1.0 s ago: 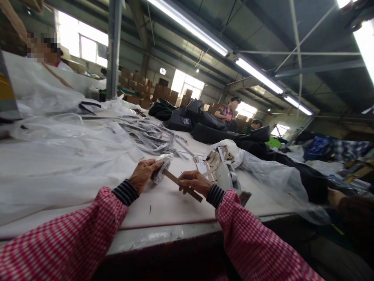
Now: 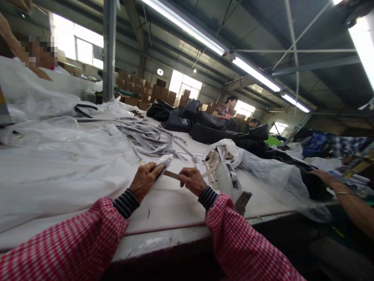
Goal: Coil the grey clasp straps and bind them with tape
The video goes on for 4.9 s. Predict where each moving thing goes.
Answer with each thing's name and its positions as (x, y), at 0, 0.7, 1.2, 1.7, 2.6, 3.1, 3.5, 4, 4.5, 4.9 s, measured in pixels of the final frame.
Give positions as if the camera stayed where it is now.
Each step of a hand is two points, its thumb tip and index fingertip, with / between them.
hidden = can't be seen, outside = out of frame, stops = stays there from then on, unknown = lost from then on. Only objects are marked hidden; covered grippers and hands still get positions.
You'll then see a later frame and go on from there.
grey clasp strap in plastic sleeve: (162, 166) (167, 166) (172, 173) (163, 160) (179, 188) (167, 185) (163, 184) (163, 182) (166, 180) (167, 180)
brown and white cardboard strip: (176, 177) (177, 179) (179, 182) (180, 178) (191, 170) (176, 184) (176, 187) (176, 184) (180, 187) (182, 189)
left hand: (166, 165)/(159, 175) (168, 171)/(170, 176) (172, 177)/(173, 180) (162, 163)/(160, 166) (175, 191)/(176, 193) (172, 191)/(172, 193) (170, 193)/(172, 196) (171, 192)/(173, 196) (172, 193)/(177, 195) (174, 194)/(179, 194)
right hand: (181, 179)/(180, 183) (177, 177)/(176, 179) (175, 173)/(173, 178) (188, 180)/(188, 184) (198, 174)/(198, 180) (177, 184)/(178, 188) (179, 191)/(176, 191) (176, 188)/(177, 193) (178, 187)/(182, 194) (179, 189)/(186, 192)

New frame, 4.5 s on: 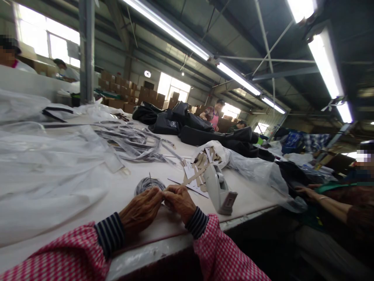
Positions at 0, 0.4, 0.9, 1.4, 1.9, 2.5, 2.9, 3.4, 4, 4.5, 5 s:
grey clasp strap in plastic sleeve: (150, 187) (151, 187) (154, 195) (149, 195) (158, 199) (152, 196) (154, 195) (149, 182) (150, 183) (149, 194) (148, 195)
brown and white cardboard strip: (164, 194) (165, 197) (196, 186) (153, 188) (192, 188) (188, 203) (188, 201) (193, 204) stops
brown and white cardboard strip: hidden hidden hidden hidden hidden hidden hidden (193, 187) (184, 174) (154, 196) (155, 199)
left hand: (157, 201)/(163, 202) (159, 202)/(165, 201) (160, 208)/(163, 210) (159, 208)/(171, 205) (156, 203)/(159, 203) (155, 205)/(155, 206) (158, 201)/(153, 205) (148, 183)/(146, 190) (150, 186)/(145, 192) (154, 204)/(149, 205) (153, 202)/(149, 205)
right hand: (163, 193)/(167, 201) (164, 196)/(171, 198) (196, 183)/(196, 189) (154, 186)/(155, 192) (193, 186)/(194, 193) (189, 204)/(191, 205) (192, 201)/(191, 204) (194, 186)/(196, 189) (184, 176)/(187, 181) (156, 203)/(155, 203) (159, 202)/(157, 198)

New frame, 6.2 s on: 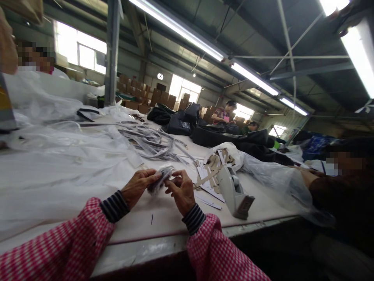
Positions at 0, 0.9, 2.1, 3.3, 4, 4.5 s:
grey clasp strap in plastic sleeve: (161, 179) (168, 178) (164, 187) (161, 185) (159, 181) (154, 178)
brown and white cardboard strip: (167, 181) (168, 184) hidden (163, 187) (161, 182) (157, 178)
left hand: (164, 174)/(162, 181) (167, 183)/(163, 187) (162, 194)/(162, 187) (163, 194)/(162, 197) (161, 187)/(157, 190) (157, 177)/(154, 183)
right hand: (167, 181)/(173, 178) (170, 192)/(165, 196) (162, 197)/(164, 191) (166, 191)/(163, 193) (165, 190)/(162, 189) (160, 181)/(157, 179)

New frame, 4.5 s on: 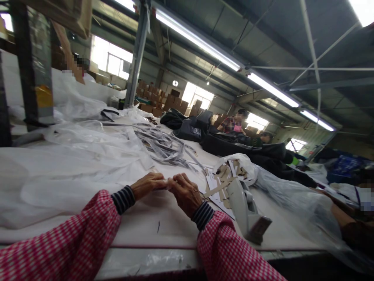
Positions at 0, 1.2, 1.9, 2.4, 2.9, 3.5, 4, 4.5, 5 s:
grey clasp strap in plastic sleeve: (165, 183) hidden hidden (172, 181) (168, 178) (168, 185) (168, 182) (171, 197) (119, 194)
brown and white cardboard strip: (168, 183) hidden hidden hidden (169, 182) (168, 186) (169, 183) (172, 198) (131, 202)
piece of clear tape: hidden (268, 216) (272, 230) (244, 224) (172, 183) (170, 186) hidden hidden hidden
right hand: (171, 187)/(168, 185) (270, 215)/(271, 220) (273, 225)/(273, 233) (243, 221)/(248, 234) (173, 179)/(176, 186) (172, 184)/(177, 194) (173, 189)/(177, 185) (177, 205)/(174, 206) (119, 221)/(120, 220)

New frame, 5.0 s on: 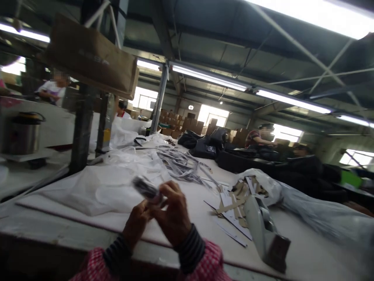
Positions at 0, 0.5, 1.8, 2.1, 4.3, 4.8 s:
grey clasp strap in plastic sleeve: hidden hidden (170, 210) (161, 218) (254, 276) (299, 251)
right hand: (148, 209)/(148, 207) (172, 191)/(170, 193) (185, 229)/(189, 241) unknown

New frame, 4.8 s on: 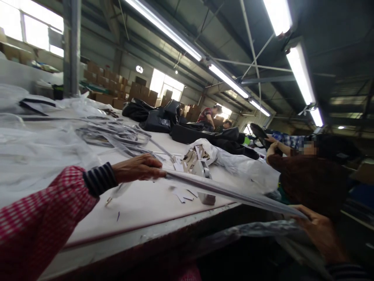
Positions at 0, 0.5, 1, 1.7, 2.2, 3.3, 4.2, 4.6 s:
grey clasp strap in plastic sleeve: (225, 193) (178, 194) (172, 198) (168, 190) (167, 188) (169, 185) (156, 175) (161, 188)
left hand: (167, 174)/(151, 179) (180, 179)/(162, 188) (174, 194)/(153, 200) (157, 190)/(147, 199) (163, 184)/(151, 195) (167, 182)/(164, 192) (164, 158)/(168, 168) (163, 182)/(165, 190)
right hand: (294, 208)/(289, 211) (229, 254)/(219, 229) (201, 202)/(192, 191) (200, 185)/(194, 182) (191, 192)/(186, 183) (181, 182)/(180, 181) (151, 181)/(145, 205) unknown

